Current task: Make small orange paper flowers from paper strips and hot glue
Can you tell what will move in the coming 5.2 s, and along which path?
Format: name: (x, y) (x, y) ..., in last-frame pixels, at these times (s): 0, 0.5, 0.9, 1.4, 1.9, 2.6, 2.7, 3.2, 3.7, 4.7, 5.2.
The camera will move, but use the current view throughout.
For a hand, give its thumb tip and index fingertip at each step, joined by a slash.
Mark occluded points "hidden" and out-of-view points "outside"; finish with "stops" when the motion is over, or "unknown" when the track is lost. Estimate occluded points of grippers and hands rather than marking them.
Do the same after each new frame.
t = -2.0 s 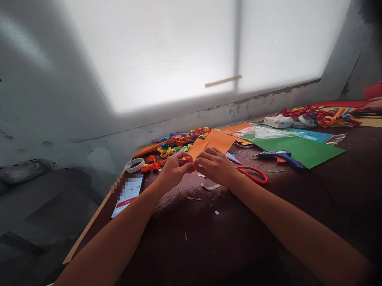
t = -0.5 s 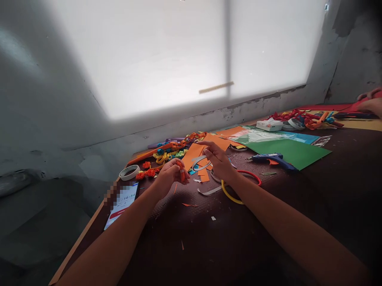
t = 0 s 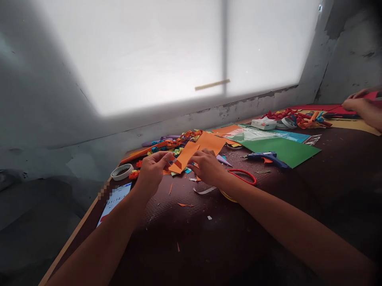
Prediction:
small folded orange paper flower: (175, 162) (172, 162) (167, 162) (171, 171) (173, 175) stops
left hand: (177, 153)/(175, 156) (174, 160)/(171, 163) (163, 162)/(162, 164) (171, 169)/(171, 183) (173, 171)/(172, 186) (175, 172)/(173, 187) (175, 172)/(173, 187) (174, 172)/(172, 187) (175, 172)/(172, 187) (174, 169)/(174, 180) (175, 170)/(177, 178)
right hand: (188, 164)/(188, 165) (168, 162)/(172, 164) (171, 162)/(169, 160) (170, 171)/(175, 169) (177, 173)/(174, 175) (184, 179)/(184, 184) (183, 179)/(183, 184) (182, 179)/(182, 184) (183, 179)/(184, 184) (177, 174)/(179, 180) (176, 177)/(180, 182)

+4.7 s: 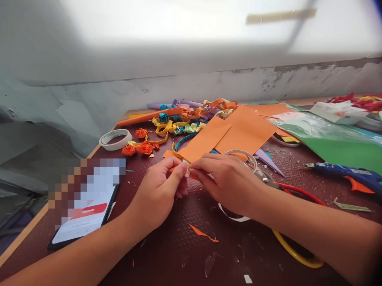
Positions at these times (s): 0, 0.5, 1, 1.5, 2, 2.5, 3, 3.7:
left hand: (190, 163)/(187, 179) (192, 164)/(192, 175) (193, 164)/(192, 176) (192, 165)/(190, 174) (197, 168)/(192, 173) (198, 165)/(189, 169) (198, 169)/(193, 172) (199, 169)/(194, 171)
right hand: (194, 171)/(194, 179) (190, 174)/(194, 180) (193, 174)/(198, 183) (198, 169)/(199, 173) (195, 169)/(201, 178) (195, 167)/(196, 173) (202, 163)/(201, 165) (200, 167)/(200, 171)

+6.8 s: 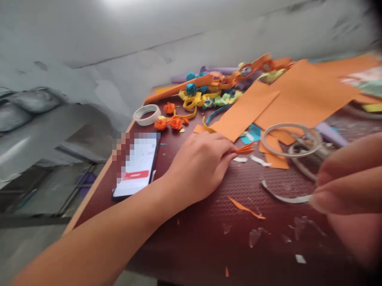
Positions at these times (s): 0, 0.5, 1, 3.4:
small folded orange paper flower: (244, 149) (241, 144) (249, 133) (227, 155)
left hand: (236, 152)/(242, 155) (241, 162)/(241, 152) (261, 140)/(248, 140) (221, 158)/(230, 136)

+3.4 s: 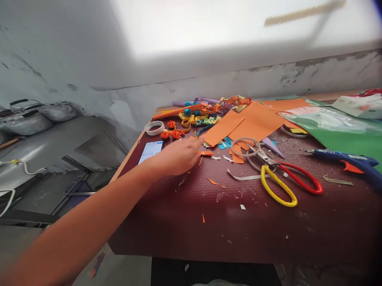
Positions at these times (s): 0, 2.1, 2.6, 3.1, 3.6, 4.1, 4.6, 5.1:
small folded orange paper flower: (206, 154) (208, 155) (207, 135) (209, 135) (210, 137) (207, 135) (206, 137) (207, 139)
left hand: (201, 155)/(208, 143) (201, 155)/(209, 157) (214, 141)/(213, 136) (212, 140)/(205, 134) (215, 141)/(209, 138) (214, 137)/(202, 136) (212, 142)/(205, 140) (211, 143)/(207, 141)

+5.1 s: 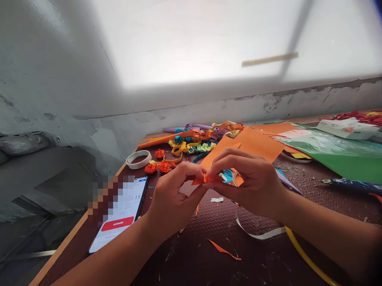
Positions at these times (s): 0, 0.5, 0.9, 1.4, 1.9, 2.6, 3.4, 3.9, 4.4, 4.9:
small folded orange paper flower: (206, 179) (213, 179) (213, 176) (211, 180) (211, 186) (211, 182) (212, 192) (209, 187) (208, 187) (209, 199)
left hand: (211, 184)/(206, 182) (216, 191)/(210, 180) (213, 187)/(212, 176) (215, 188)/(217, 179) (219, 191)/(213, 183) (216, 180)/(206, 180) (218, 193)/(211, 188) (215, 186)/(208, 183) (213, 185)/(208, 182) (216, 195)/(209, 191)
right hand: (209, 185)/(211, 181) (217, 187)/(225, 185) (216, 184)/(223, 182) (216, 186)/(223, 184) (214, 190)/(217, 180) (210, 183)/(215, 177) (212, 200)/(216, 188) (208, 193)/(214, 183) (208, 190)/(213, 184) (213, 199)/(212, 194)

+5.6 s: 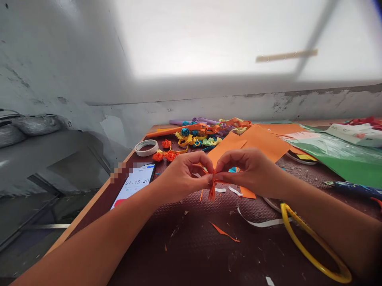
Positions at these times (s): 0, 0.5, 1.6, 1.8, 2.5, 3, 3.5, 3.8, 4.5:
small folded orange paper flower: (213, 183) (212, 173) (218, 174) (218, 173) (208, 155) (210, 158) (207, 157) (207, 155) (209, 158)
left hand: (220, 179)/(211, 175) (217, 171)/(214, 169) (220, 170)/(215, 166) (218, 168)/(213, 167) (206, 161)/(209, 163) (207, 165)/(213, 164) (203, 162)/(208, 165) stops
right hand: (214, 180)/(218, 178) (217, 172)/(219, 172) (233, 172)/(227, 177) (229, 172)/(226, 178) (213, 159)/(211, 161) (212, 163)/(209, 164) (205, 164)/(207, 161) (207, 160)/(209, 159) (210, 163)/(206, 159)

